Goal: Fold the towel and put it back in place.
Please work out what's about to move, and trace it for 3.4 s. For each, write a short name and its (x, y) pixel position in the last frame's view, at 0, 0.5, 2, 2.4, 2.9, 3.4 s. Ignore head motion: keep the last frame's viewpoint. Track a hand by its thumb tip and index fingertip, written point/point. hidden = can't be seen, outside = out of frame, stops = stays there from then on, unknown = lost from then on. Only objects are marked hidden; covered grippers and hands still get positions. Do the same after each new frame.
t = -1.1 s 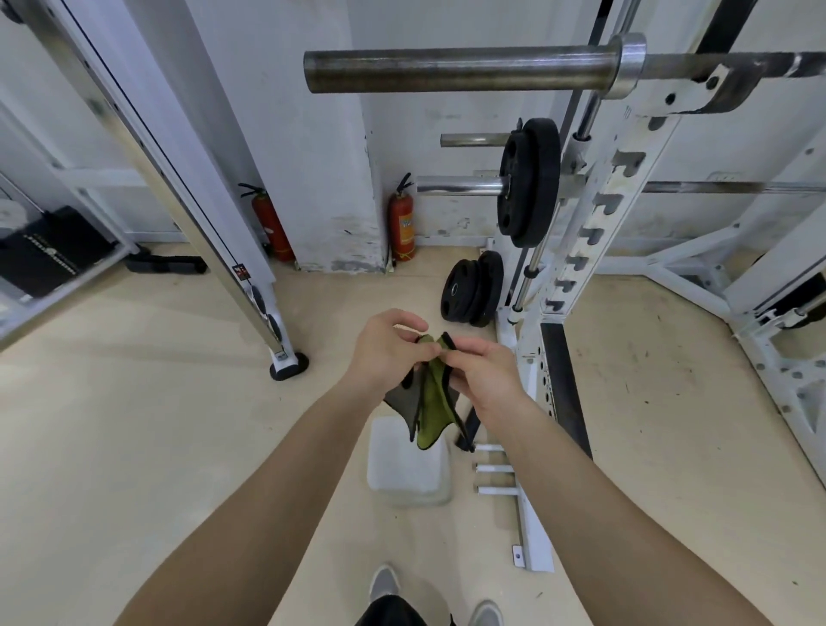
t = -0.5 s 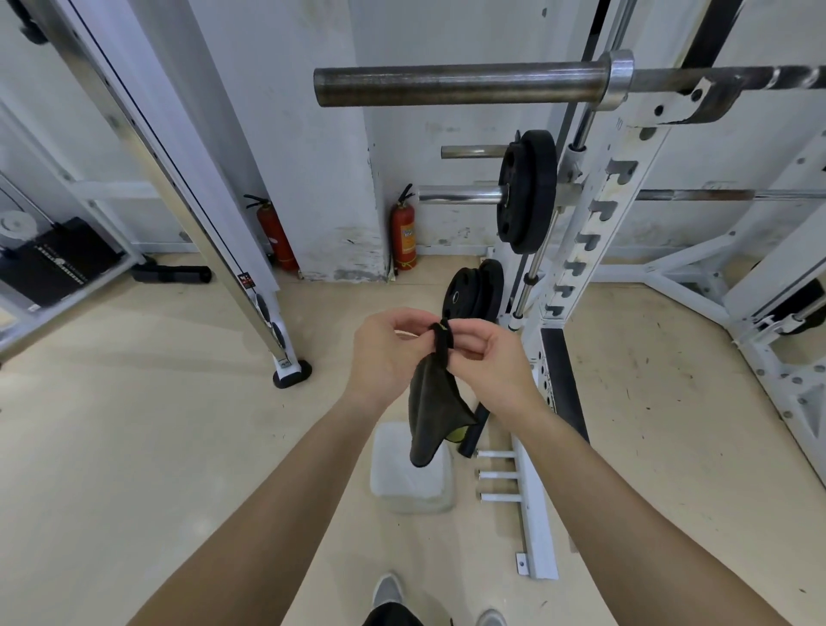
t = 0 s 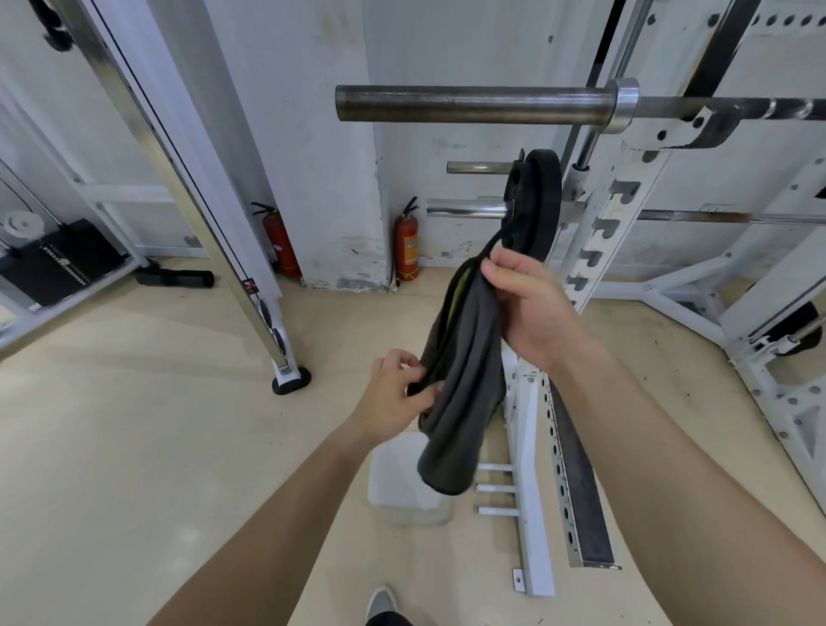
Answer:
gray and green towel: (465, 374) (453, 336) (444, 353) (425, 311) (415, 383) (414, 392)
left hand: (442, 387)/(430, 403) (359, 339)/(357, 338) (388, 306)/(395, 296) (370, 287)/(397, 299) (403, 338)/(416, 340) (392, 368)/(375, 348)
right hand: (475, 270)/(468, 273) (538, 285)/(539, 294) (486, 265)/(467, 265) (478, 204)/(453, 214) (453, 347)/(451, 337) (442, 371)/(451, 337)

